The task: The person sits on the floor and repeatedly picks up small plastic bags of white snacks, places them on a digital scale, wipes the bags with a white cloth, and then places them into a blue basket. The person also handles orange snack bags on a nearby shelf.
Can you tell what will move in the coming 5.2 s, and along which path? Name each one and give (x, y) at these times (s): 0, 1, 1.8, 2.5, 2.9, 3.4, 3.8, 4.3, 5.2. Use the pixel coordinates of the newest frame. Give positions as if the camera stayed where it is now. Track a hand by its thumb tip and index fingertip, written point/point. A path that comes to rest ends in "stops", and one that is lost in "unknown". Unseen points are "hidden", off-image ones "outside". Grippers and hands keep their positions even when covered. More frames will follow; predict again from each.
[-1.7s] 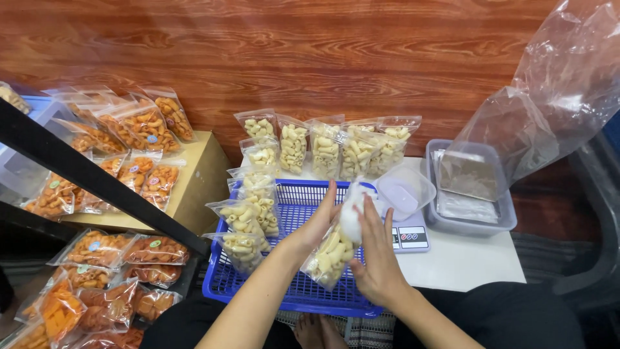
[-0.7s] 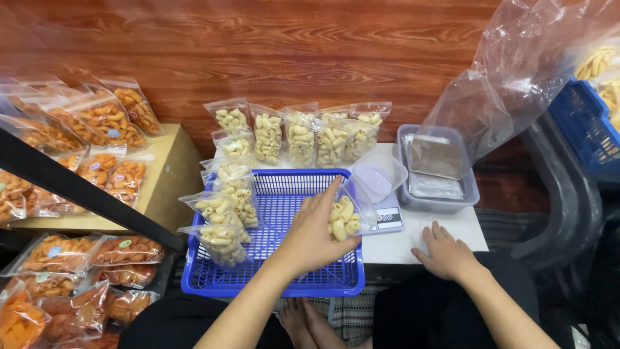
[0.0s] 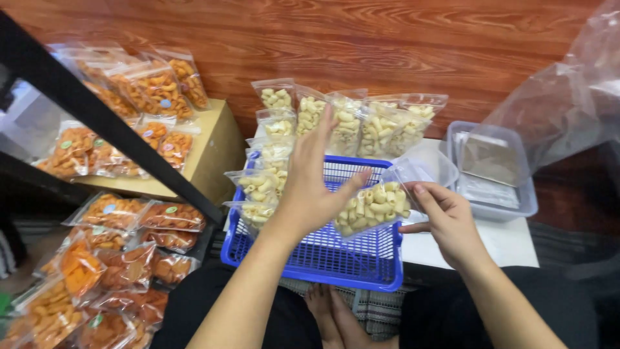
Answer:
clear bag of white snacks: (373, 206) (246, 238) (255, 246) stops
clear bag of white snacks: (277, 127) (277, 127) (277, 127) (277, 127) (277, 127) (281, 126) (281, 124) (262, 97) (405, 225)
left hand: (374, 173)/(330, 104) (248, 116)/(253, 103) (233, 103)/(238, 94) (261, 110)/(256, 108) (261, 109)/(256, 107) (259, 109)/(255, 107) (260, 108)/(255, 106) (265, 124)/(242, 107) (392, 253)/(400, 205)
right hand: (417, 186)/(404, 185) (243, 236)/(247, 237) (307, 150)/(304, 150) (283, 113)/(279, 103) (283, 116)/(280, 108) (270, 112)/(256, 101) (272, 115)/(266, 109) (273, 88)/(275, 85) (444, 191)/(428, 211)

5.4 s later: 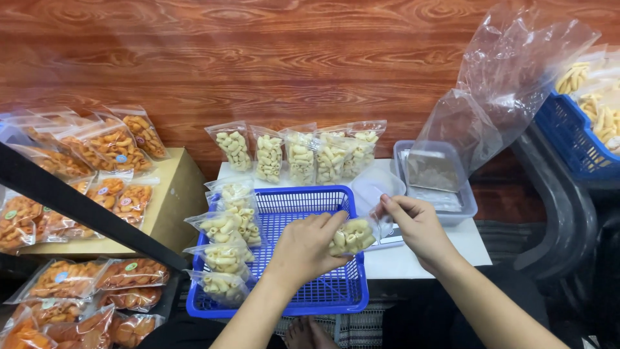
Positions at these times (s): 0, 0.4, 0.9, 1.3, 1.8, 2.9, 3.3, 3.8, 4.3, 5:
clear bag of white snacks: (353, 237) (328, 228) (338, 253) (341, 237) (354, 248) (353, 268) (355, 257) (353, 261) (347, 254) (354, 268)
white cloth: hidden (422, 249) (375, 215) (347, 218) (352, 220) (359, 234) (362, 236) (364, 237) (370, 241) (369, 233)
left hand: (349, 256)/(343, 215) (351, 229)/(333, 210) (357, 236)/(351, 211) (342, 245)/(343, 202) (360, 259)/(369, 224) (348, 235)/(347, 236) (347, 235)/(348, 233) (350, 231)/(352, 235) (344, 222)/(341, 229) (354, 235)/(356, 236)
right hand: (385, 196)/(377, 215) (425, 259)/(422, 238) (388, 240)/(372, 204) (349, 252)/(347, 210) (362, 256)/(356, 200) (372, 232)/(358, 220) (356, 250)/(356, 226) (360, 246)/(360, 229) (365, 248)/(371, 223) (365, 240)/(376, 215)

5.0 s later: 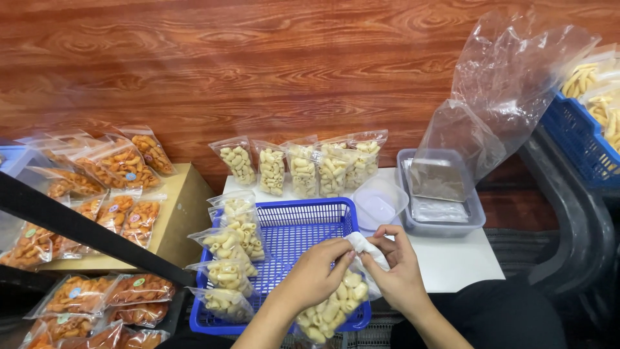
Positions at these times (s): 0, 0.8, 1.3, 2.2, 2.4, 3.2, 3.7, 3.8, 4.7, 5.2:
clear bag of white snacks: (333, 299) (321, 264) (329, 248) (314, 214) (276, 218) (264, 216) stops
clear bag of white snacks: (302, 170) (302, 170) (302, 170) (302, 170) (302, 170) (302, 170) (302, 170) (302, 170) (304, 158) (311, 199)
white cloth: (367, 254) (380, 254) (420, 273) stops
left hand: (349, 257)/(353, 258) (323, 223)/(326, 226) (311, 214)/(318, 217) (188, 185)/(195, 172) (169, 182)/(177, 174) (192, 180)/(194, 171) (211, 184)/(208, 170) (221, 187)/(214, 172) (238, 193)/(232, 183) (308, 250)/(301, 219)
right hand: (364, 261)/(374, 236) (374, 260)/(374, 238) (408, 251)/(406, 235) (351, 190)/(355, 188) (299, 197)/(305, 193) (284, 203)/(287, 187) (315, 157)/(312, 155) (316, 155)/(314, 148) (313, 141)/(312, 140) (346, 158)/(338, 161)

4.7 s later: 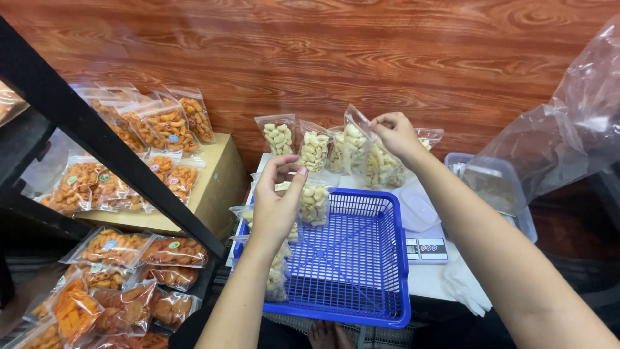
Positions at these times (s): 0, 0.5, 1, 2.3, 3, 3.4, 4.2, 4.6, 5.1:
clear bag of white snacks: (356, 143) (381, 190) (409, 225) (404, 214) (380, 201) (388, 207) (387, 209) (379, 204) (382, 209)
small clear plastic tub: (417, 207) (417, 207) (417, 207) (417, 207) (424, 205) (479, 268) (463, 204) (421, 198) (427, 198)
left hand: (306, 171)/(298, 159) (377, 243)/(369, 209) (403, 261)/(394, 222) (409, 249)/(394, 194) (387, 234)/(375, 204) (394, 240)/(385, 206) (392, 238)/(384, 204) (386, 233)/(374, 199) (385, 237)/(376, 205)
right hand: (372, 127)/(370, 126) (439, 152)/(427, 154) (455, 211)/(461, 211) (442, 195)/(448, 189) (449, 194)/(446, 187) (500, 260)/(521, 280) (485, 203)/(495, 184) (445, 189)/(442, 174) (452, 191)/(453, 186)

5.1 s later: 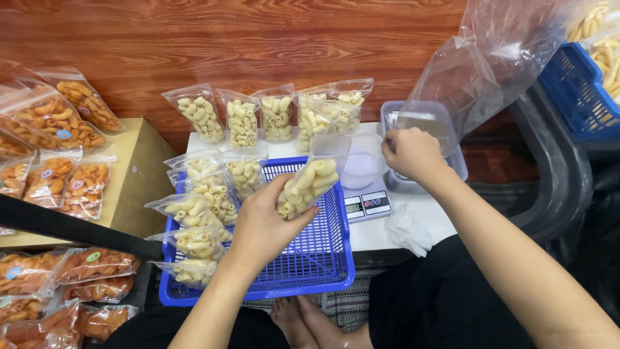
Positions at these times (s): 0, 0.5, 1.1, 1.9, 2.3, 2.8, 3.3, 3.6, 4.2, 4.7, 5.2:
clear bag of white snacks: (310, 182) (309, 183) (319, 186) (372, 127) (362, 156) (362, 162) (361, 158) (365, 159) (335, 217) (350, 238) (329, 250)
white cloth: (409, 230) (409, 230) (409, 230) (409, 230) (409, 230) (409, 230) (409, 230) (409, 230) (399, 242) (374, 225) (341, 221)
left hand: (315, 212)/(301, 180) (315, 215)/(293, 180) (325, 222)/(309, 189) (317, 234)/(299, 191) (317, 234)/(302, 194) (315, 235)/(301, 195) (317, 227)/(305, 187) (344, 220)/(298, 151) (348, 241)/(333, 198) (363, 264)/(359, 218) (348, 250)/(348, 214)
right hand: (388, 147)/(389, 142) (412, 238)/(398, 213) (394, 220)/(388, 199) (398, 118)/(399, 116) (384, 158)/(381, 145) (424, 148)/(418, 141) (377, 160)/(373, 158) (391, 150)/(386, 158) (406, 257)/(397, 229) (376, 229)/(381, 202) (345, 221)/(345, 217)

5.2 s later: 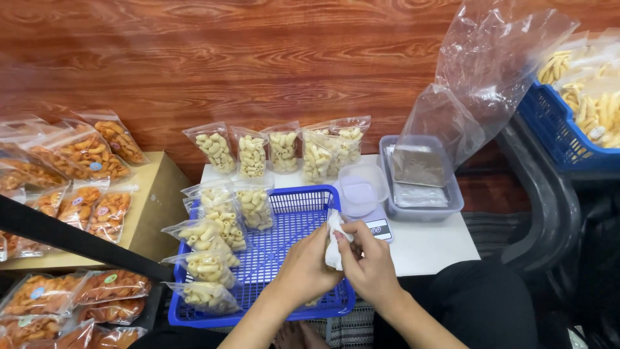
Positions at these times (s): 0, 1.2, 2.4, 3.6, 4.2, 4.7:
clear bag of white snacks: (325, 267) (333, 250) (317, 273) (304, 267) (311, 246) (313, 280)
white cloth: (335, 239) (360, 228) (342, 232) (326, 236) (356, 242) (328, 254)
left hand: (341, 266)/(341, 233) (329, 216)/(313, 196) (341, 275)/(341, 253) (308, 212)/(326, 226) (313, 209)/(310, 207) (308, 215)/(342, 224)
right hand: (338, 240)/(338, 236) (355, 239)/(367, 218) (347, 234)/(338, 222) (332, 243)/(330, 230) (359, 239)/(362, 226) (335, 261)/(325, 250)

